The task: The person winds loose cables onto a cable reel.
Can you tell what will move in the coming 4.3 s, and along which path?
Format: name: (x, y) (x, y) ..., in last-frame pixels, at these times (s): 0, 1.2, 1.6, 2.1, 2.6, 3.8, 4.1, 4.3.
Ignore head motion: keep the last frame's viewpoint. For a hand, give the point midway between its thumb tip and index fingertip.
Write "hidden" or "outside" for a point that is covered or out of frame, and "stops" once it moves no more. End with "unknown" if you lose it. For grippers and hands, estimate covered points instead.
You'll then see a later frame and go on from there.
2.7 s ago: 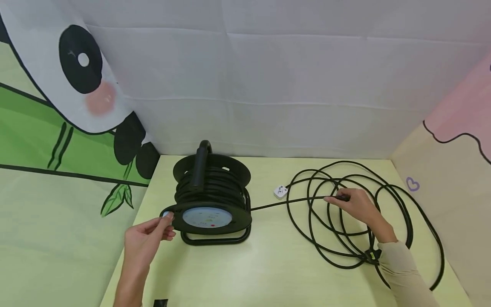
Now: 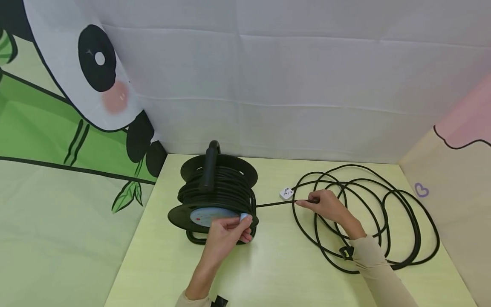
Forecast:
black cable with white plug: (359, 217) (356, 214) (356, 214) (355, 214) (355, 209) (356, 205) (355, 209) (355, 212)
left hand: (246, 222) (225, 236) (203, 235) (181, 228) (175, 221) (194, 206) (200, 208) (205, 210)
right hand: (300, 205) (323, 200) (324, 200) (324, 201) (320, 197) (318, 186) (313, 192) (310, 197)

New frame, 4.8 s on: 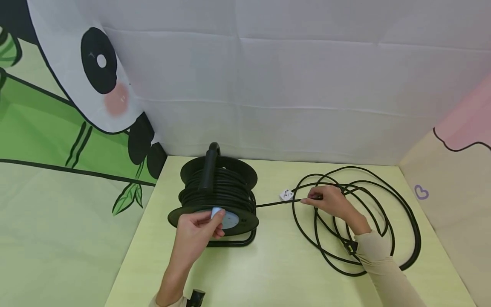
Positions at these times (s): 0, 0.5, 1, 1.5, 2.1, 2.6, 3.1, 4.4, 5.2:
black cable with white plug: (354, 217) (354, 216) (355, 216) (356, 216) (358, 213) (358, 213) (359, 213) (364, 213) (365, 214)
left hand: (218, 217) (237, 221) (248, 226) (254, 231) (245, 236) (226, 236) (199, 233) (179, 215) (205, 213)
right hand: (300, 202) (296, 206) (304, 207) (320, 205) (335, 209) (344, 214) (341, 217) (338, 228) (326, 223)

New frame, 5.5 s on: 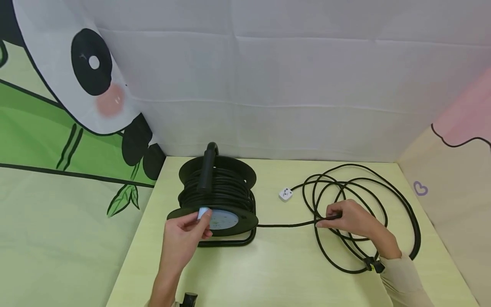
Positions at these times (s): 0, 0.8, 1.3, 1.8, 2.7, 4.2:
left hand: (205, 215) (238, 225) (248, 237) (242, 244) (209, 244) (174, 222)
right hand: (317, 224) (314, 216) (311, 218) (307, 219) (311, 221) (336, 214)

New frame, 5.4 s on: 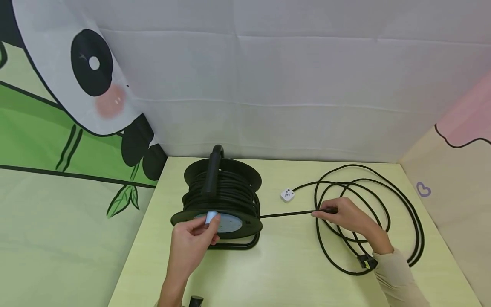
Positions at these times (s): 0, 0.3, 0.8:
left hand: (214, 219) (224, 225) (243, 233)

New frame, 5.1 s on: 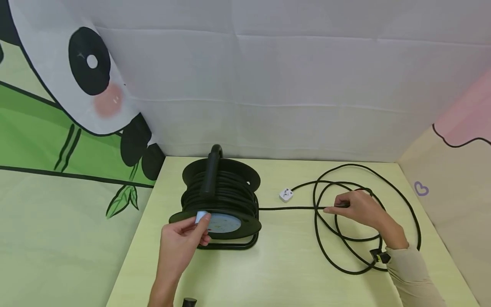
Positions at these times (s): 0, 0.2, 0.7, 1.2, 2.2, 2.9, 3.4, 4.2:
black cable with white plug: (360, 214) (360, 214) (359, 219) (358, 227) (358, 226) (355, 224) (355, 215) (352, 209)
left hand: (204, 218) (211, 220) (233, 228) (245, 239) (230, 245) (187, 239) (177, 230) (191, 217)
right hand: (325, 212) (321, 213) (308, 220) (313, 230) (325, 230) (328, 229) (336, 219) (346, 209)

